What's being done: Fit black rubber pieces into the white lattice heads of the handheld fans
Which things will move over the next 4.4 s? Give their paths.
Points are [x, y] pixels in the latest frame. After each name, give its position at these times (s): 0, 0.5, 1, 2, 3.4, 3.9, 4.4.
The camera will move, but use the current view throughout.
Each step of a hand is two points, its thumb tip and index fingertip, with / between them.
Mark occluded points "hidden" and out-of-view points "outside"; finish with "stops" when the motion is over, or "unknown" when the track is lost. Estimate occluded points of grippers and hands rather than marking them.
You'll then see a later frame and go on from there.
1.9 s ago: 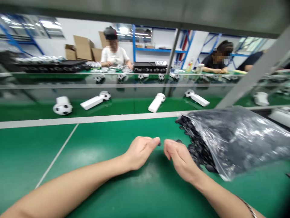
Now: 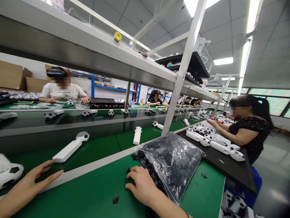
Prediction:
white soccer-ball handheld fan: [9, 171] [22, 167] [26, 169] [8, 169] [69, 150] stops
right hand: [127, 185]/[126, 179] [125, 188]/[123, 189] [121, 193]/[120, 197] [122, 199]/[120, 190] [117, 191]/[116, 193] [119, 189]/[118, 190] [124, 183]/[117, 182]

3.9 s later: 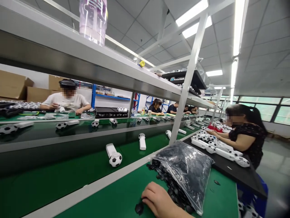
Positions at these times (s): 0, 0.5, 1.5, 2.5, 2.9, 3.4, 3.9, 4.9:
black pentagonal rubber piece: hidden hidden hidden hidden hidden [137, 209] [132, 215] hidden
right hand: [145, 198]/[143, 200] [151, 191]/[144, 191] outside outside/[124, 207] outside/[125, 204] [140, 209]/[139, 207] [135, 213]/[131, 215] outside/[120, 206]

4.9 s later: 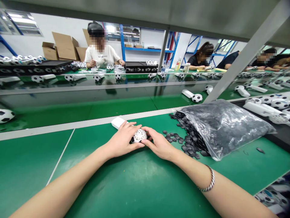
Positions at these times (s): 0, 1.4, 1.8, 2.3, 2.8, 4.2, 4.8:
white handheld fan with lattice head: [136, 134] [134, 126] [139, 129] [140, 131] [140, 130] [143, 130] [142, 135]
black pentagonal rubber piece: hidden [128, 137] [131, 140] [132, 141] hidden hidden hidden
black pentagonal rubber piece: hidden [145, 145] [145, 144] [143, 143] [142, 141] [136, 141] [131, 143]
black pentagonal rubber piece: hidden hidden hidden hidden hidden [156, 147] [145, 138]
left hand: [144, 145]/[143, 127] [133, 139]/[140, 125] [136, 144]/[146, 130] [139, 147]/[147, 129] [143, 143]/[146, 130] [140, 144]/[144, 129] [135, 149]/[143, 133]
right hand: [142, 141]/[140, 129] [144, 150]/[143, 147] [153, 148]/[157, 145] [149, 141]/[143, 143] [144, 140]/[145, 135] [157, 149]/[158, 149] [148, 140]/[145, 140]

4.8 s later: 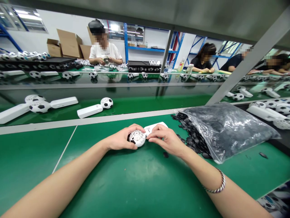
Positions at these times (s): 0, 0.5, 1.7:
black pentagonal rubber piece: [147, 137] [143, 143] [142, 139]
left hand: [137, 148]/[145, 133] [146, 146]/[146, 132] [143, 143]/[145, 132]
right hand: [150, 140]/[147, 139] [147, 141]/[144, 143] [144, 139]/[146, 140]

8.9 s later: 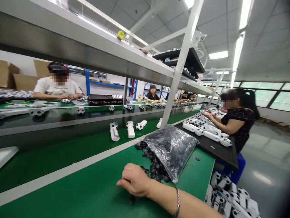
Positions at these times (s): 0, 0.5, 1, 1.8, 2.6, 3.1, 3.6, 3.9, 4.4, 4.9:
black pentagonal rubber piece: hidden hidden hidden hidden [126, 167] [117, 170] [123, 169] [122, 169] [123, 170] [122, 174]
right hand: [114, 186]/[125, 184] [119, 192]/[128, 189] [115, 205]/[127, 197] outside/[124, 208] [119, 211]/[127, 209] [121, 190]/[124, 192] [124, 172]/[125, 169] [125, 170]/[125, 168] [125, 170]/[124, 169] [125, 176]/[125, 170]

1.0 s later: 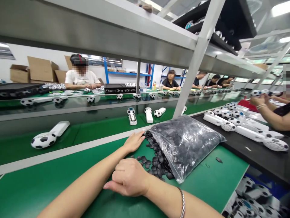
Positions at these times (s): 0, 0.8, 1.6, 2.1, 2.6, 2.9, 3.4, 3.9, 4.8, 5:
black pentagonal rubber piece: hidden hidden [125, 153] [114, 155] [120, 156] [119, 155] [119, 156] [119, 159] [121, 156] [122, 155]
left hand: [144, 136]/[145, 131] [145, 149]/[145, 137] [131, 152]/[130, 154] [116, 149]/[117, 154] [120, 154]/[122, 153] [121, 156]/[123, 154] [120, 153]/[120, 155] [120, 157]/[124, 161] [115, 151]/[123, 156] [116, 153]/[122, 154]
right hand: [101, 190]/[119, 183] [96, 204]/[115, 192] [101, 199]/[116, 195] [111, 176]/[116, 178] [120, 158]/[122, 155] [122, 156]/[123, 154] [122, 157]/[122, 155] [120, 162]/[123, 155] [122, 156]/[124, 156] [123, 156]/[124, 153]

